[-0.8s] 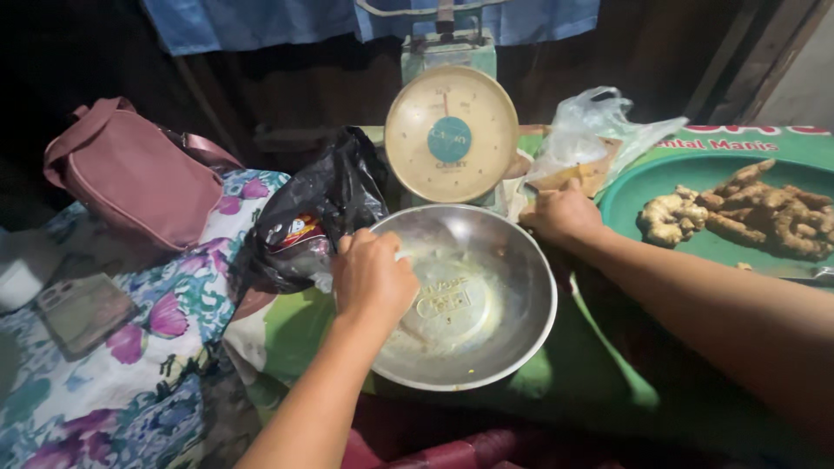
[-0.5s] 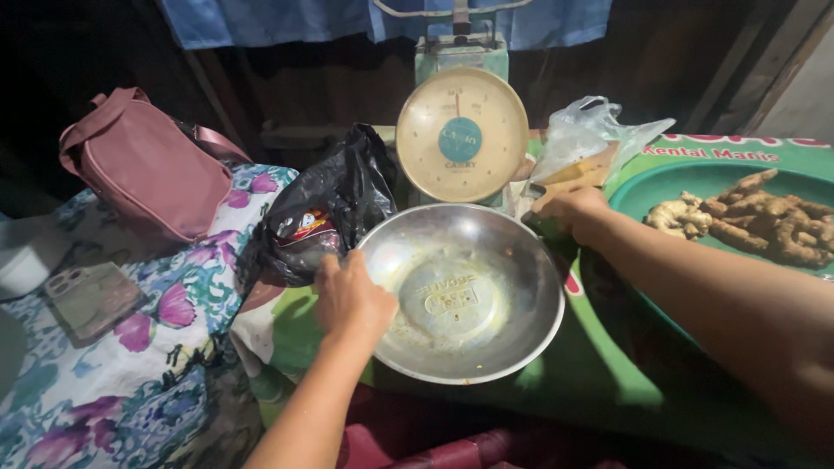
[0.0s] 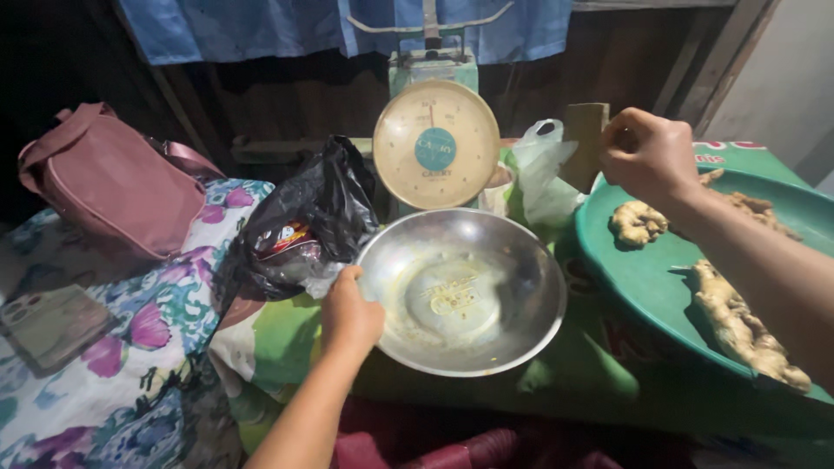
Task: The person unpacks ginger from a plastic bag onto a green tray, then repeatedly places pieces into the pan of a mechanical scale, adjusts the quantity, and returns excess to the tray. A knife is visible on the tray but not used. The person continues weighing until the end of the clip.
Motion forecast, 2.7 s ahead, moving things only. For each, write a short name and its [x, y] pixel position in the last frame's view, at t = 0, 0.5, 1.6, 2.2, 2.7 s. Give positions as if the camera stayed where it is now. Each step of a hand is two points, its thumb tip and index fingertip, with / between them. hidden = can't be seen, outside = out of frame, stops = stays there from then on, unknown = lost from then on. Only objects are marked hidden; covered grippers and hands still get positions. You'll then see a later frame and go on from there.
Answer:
wooden cutting board with handle: [585, 146] [498, 214] [439, 255] [476, 280] [541, 267]
round steel scale pan: [459, 292] [480, 304] [510, 326] [472, 326] [451, 314]
left hand: [368, 300]/[357, 269] [479, 240]/[474, 243] [423, 260]/[419, 234] [456, 283]/[454, 266] [540, 273]/[526, 252]
right hand: [612, 149]/[607, 138] [592, 268]/[605, 256] [618, 319]/[622, 297] [582, 329]/[585, 313] [605, 320]/[600, 315]

